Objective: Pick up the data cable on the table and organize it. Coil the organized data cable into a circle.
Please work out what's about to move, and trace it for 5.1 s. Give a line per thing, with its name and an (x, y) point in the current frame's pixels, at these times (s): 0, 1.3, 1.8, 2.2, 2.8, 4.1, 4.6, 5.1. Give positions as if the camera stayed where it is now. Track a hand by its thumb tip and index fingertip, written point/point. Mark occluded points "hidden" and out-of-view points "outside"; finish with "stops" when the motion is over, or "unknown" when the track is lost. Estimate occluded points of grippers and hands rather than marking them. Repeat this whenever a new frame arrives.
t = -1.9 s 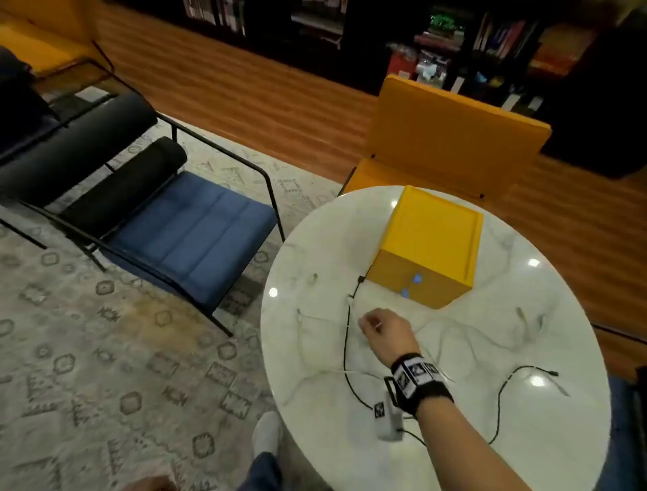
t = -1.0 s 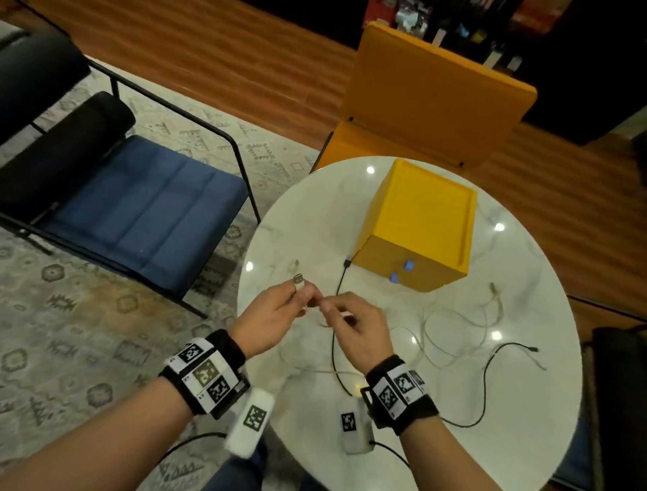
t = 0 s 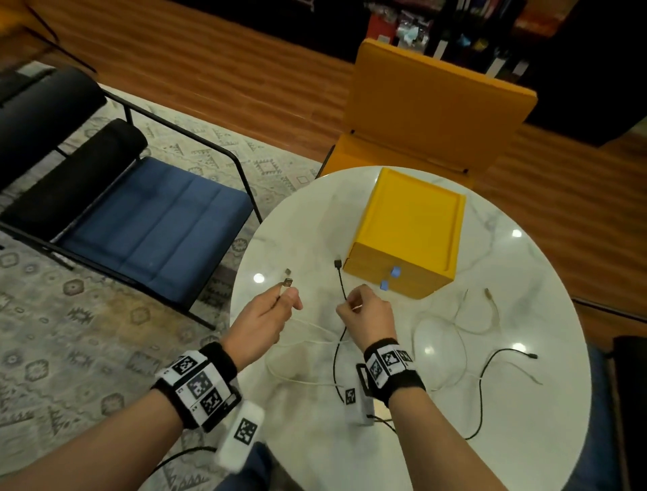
bunch of white and black data cables: (336, 342) (298, 346) (280, 367) (273, 369) (328, 313) (380, 309) (433, 327) (419, 300)
left hand: (292, 288)/(298, 311) (281, 298)/(275, 304) (242, 323)/(252, 352) (235, 326)/(240, 355) (337, 282)/(346, 303) (372, 276)/(350, 264) (439, 352)/(400, 346) (386, 270)/(402, 309)
right hand: (343, 307)/(346, 304) (306, 289)/(317, 283) (274, 305)/(282, 309) (287, 332)/(305, 320) (328, 315)/(340, 311) (408, 337)/(394, 336) (470, 344)/(463, 330) (425, 316)/(420, 291)

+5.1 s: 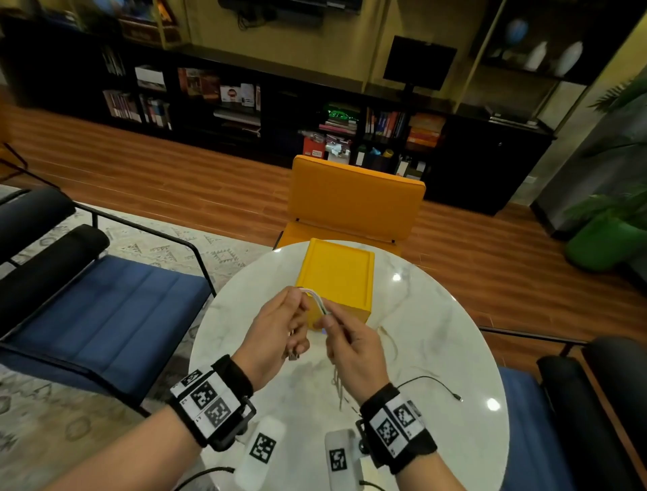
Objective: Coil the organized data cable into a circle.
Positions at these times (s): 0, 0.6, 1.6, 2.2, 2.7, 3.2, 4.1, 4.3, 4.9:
bunch of white and black data cables: (320, 306) (293, 310) (315, 297) (295, 307) (324, 316) (309, 313) (283, 314) (277, 321) (319, 329)
left hand: (297, 288)/(309, 311) (264, 251)/(280, 282) (329, 289)/(318, 326) (274, 243)/(290, 280) (326, 279)/(316, 327) (331, 314)/(323, 341) (282, 266)/(292, 297) (285, 274)/(288, 303) (345, 354)/(337, 360)
right hand: (328, 318)/(321, 300) (310, 346)/(305, 333) (335, 292)/(323, 275) (328, 384)/(315, 339) (354, 302)/(341, 290) (334, 296)/(327, 280) (301, 379)/(295, 339) (309, 389)/(293, 363) (319, 320)/(328, 302)

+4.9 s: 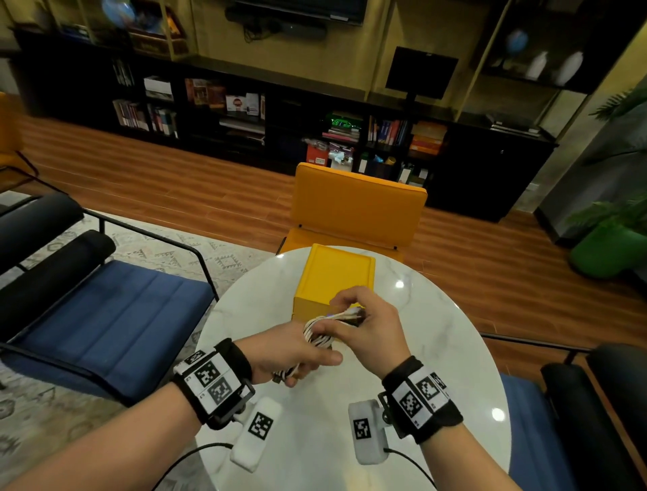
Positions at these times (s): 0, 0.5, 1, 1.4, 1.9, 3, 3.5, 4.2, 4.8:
bunch of white and black data cables: (318, 331) (314, 342) (325, 330) (324, 328) (312, 314) (327, 344) (320, 352) (328, 375) (323, 362)
left hand: (344, 356)/(335, 361) (328, 367)/(324, 336) (339, 344)/(340, 327) (344, 332)/(336, 347) (329, 318)/(338, 329) (338, 371)/(340, 336) (341, 365)/(334, 341) (328, 394)/(334, 363) (337, 373)/(339, 358)
right hand: (318, 322)/(327, 304) (319, 330)/(306, 321) (333, 317)/(322, 314) (341, 303)/(322, 299) (339, 318)/(340, 317) (314, 342)/(307, 311) (327, 340)/(317, 328) (326, 394)/(319, 367) (328, 371)/(317, 345)

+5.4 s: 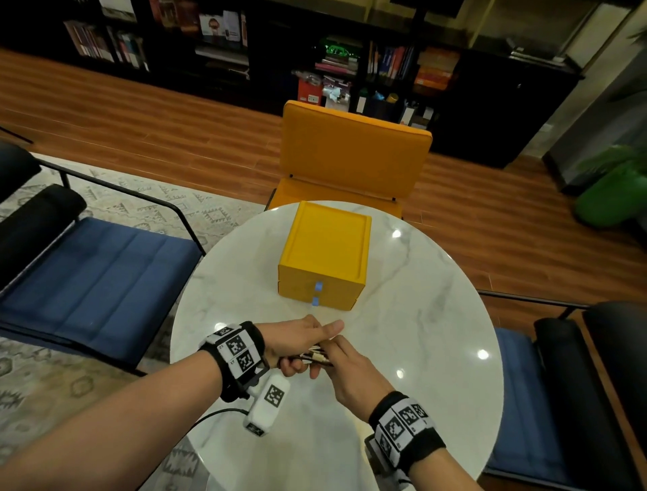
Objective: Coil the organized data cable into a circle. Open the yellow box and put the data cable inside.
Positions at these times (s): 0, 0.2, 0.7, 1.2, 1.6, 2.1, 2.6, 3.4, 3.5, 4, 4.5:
bunch of white and black data cables: (314, 355) (317, 351) (325, 337) (324, 331) (339, 349) (378, 355) (300, 324) (304, 313) (309, 315) (310, 304) (310, 295)
yellow box drawer with blue pull tab: (316, 300) (316, 300) (316, 300) (316, 300) (316, 300) (314, 303) (307, 319) (310, 308) (311, 309) (311, 308) (310, 301)
left hand: (347, 319)/(330, 353) (340, 308)/(333, 359) (337, 347)/(344, 331) (341, 341)/(340, 333) (328, 301)/(322, 323) (310, 313)/(317, 316) (305, 351)/(310, 356) (306, 335)/(310, 338) (301, 337)/(305, 343) (287, 275)/(294, 268) (281, 267)/(292, 263)
right hand: (325, 365)/(312, 336) (331, 360)/(316, 335) (335, 353)/(324, 322) (335, 342)/(327, 315) (350, 351)/(342, 338) (391, 361)/(383, 348) (301, 320)/(300, 311) (310, 336)/(314, 317) (323, 337)/(318, 319) (324, 322)/(321, 306) (328, 329)/(322, 306)

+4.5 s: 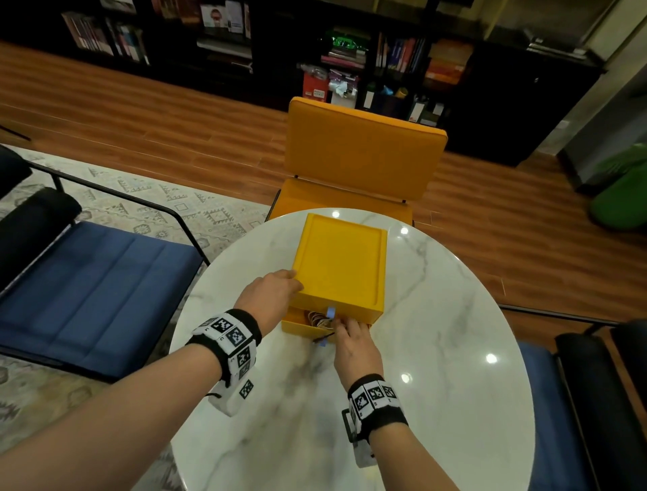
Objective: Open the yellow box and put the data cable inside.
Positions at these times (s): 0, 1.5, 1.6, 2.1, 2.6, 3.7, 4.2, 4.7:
right hand: (341, 359)/(333, 332) (333, 364)/(324, 342) (328, 365)/(319, 346) (329, 341)/(330, 336) (325, 330)/(325, 340) (328, 322)/(332, 317) (322, 325)/(326, 320) (328, 350)/(316, 333)

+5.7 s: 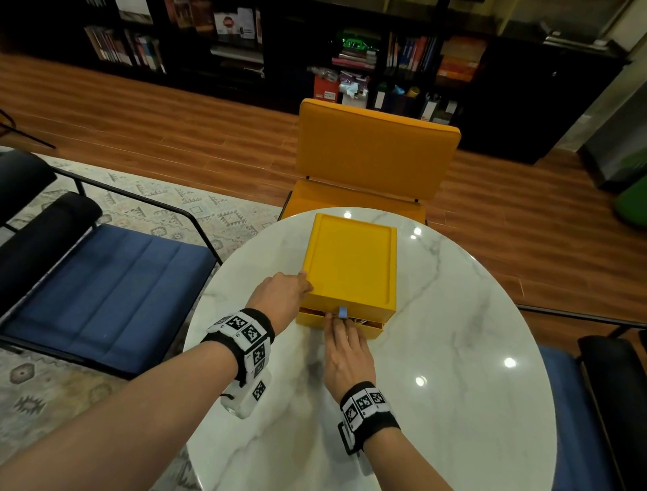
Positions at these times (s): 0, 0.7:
right hand: (330, 364)/(333, 326) (332, 350)/(328, 311)

